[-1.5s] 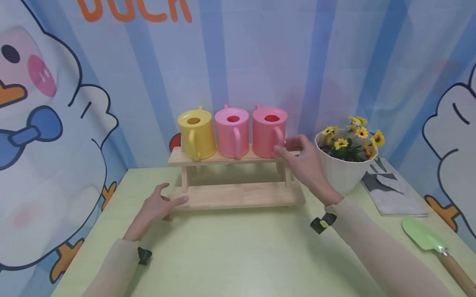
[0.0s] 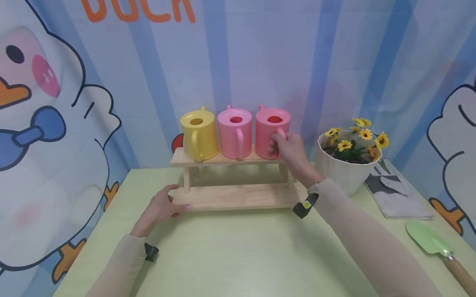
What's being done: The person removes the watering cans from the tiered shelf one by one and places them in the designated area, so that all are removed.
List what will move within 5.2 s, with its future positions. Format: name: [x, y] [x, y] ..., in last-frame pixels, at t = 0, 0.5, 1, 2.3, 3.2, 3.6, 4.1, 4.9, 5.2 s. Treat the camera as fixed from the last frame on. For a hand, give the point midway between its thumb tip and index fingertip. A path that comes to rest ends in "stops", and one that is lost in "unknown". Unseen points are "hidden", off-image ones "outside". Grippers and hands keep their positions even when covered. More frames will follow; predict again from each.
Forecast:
coral pink watering can: [272, 133] [273, 133] [274, 135] [283, 153] [294, 190] [295, 207] [296, 220] [295, 227] [296, 228]
right hand: [268, 139] [273, 141] [277, 143] [288, 165] [301, 204] [303, 222] [302, 235] [300, 239] [299, 241]

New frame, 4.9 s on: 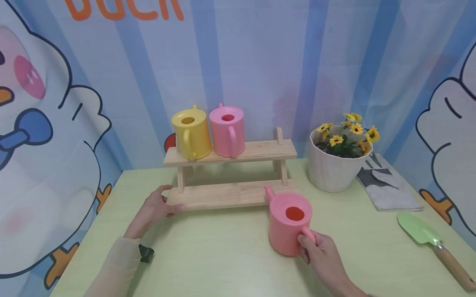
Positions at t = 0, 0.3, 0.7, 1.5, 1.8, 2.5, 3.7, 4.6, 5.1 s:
right hand: [294, 235] [294, 236] [294, 240] [298, 231] [307, 220] [294, 176] [232, 141] [224, 139] [224, 138]

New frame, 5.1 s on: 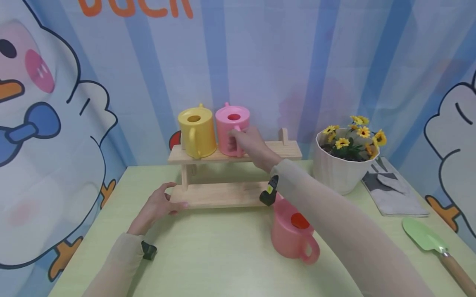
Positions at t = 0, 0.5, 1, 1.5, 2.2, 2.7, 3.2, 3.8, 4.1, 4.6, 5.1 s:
light pink watering can: [233, 130] [233, 131] [235, 132] [236, 131] [244, 138] [252, 151] [256, 165] [255, 181] [251, 194] [247, 218] [248, 228]
right hand: [229, 137] [233, 138] [236, 138] [239, 139] [246, 148] [256, 164] [261, 178] [258, 196] [256, 209] [253, 232] [249, 241]

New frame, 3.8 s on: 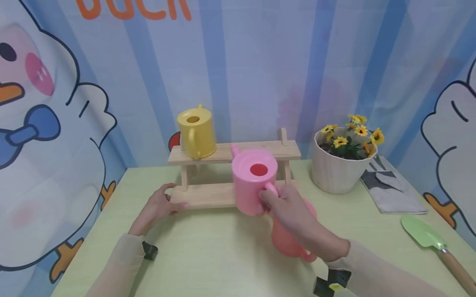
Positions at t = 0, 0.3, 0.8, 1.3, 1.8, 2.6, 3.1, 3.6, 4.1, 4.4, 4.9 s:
light pink watering can: [254, 181] [251, 193] [247, 217] [248, 227] [248, 230] stops
right hand: [258, 195] [256, 208] [253, 231] [249, 240] [247, 243] [247, 247] [256, 242] [261, 227] [245, 178] [226, 161] [204, 145]

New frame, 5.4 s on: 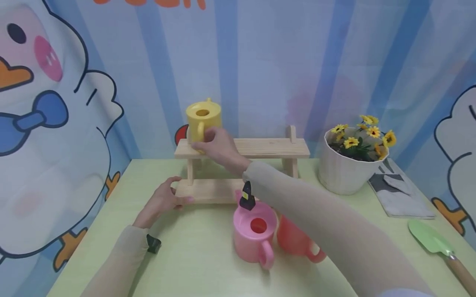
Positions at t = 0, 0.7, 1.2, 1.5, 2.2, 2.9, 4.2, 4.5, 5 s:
yellow watering can: [204, 125] [205, 126] [205, 126] [206, 128] [205, 133] [201, 149] [195, 202] [196, 213] [200, 219]
right hand: [199, 143] [195, 141] [197, 135] [201, 134] [200, 142] [199, 162] [194, 219] [195, 230] [198, 236]

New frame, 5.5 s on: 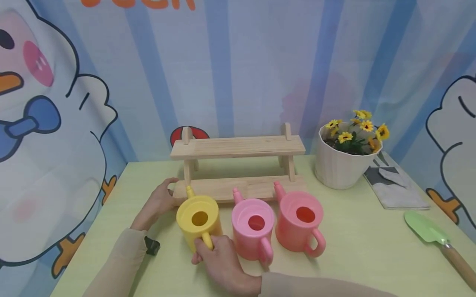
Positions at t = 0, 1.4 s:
right hand: [198, 242] [219, 252]

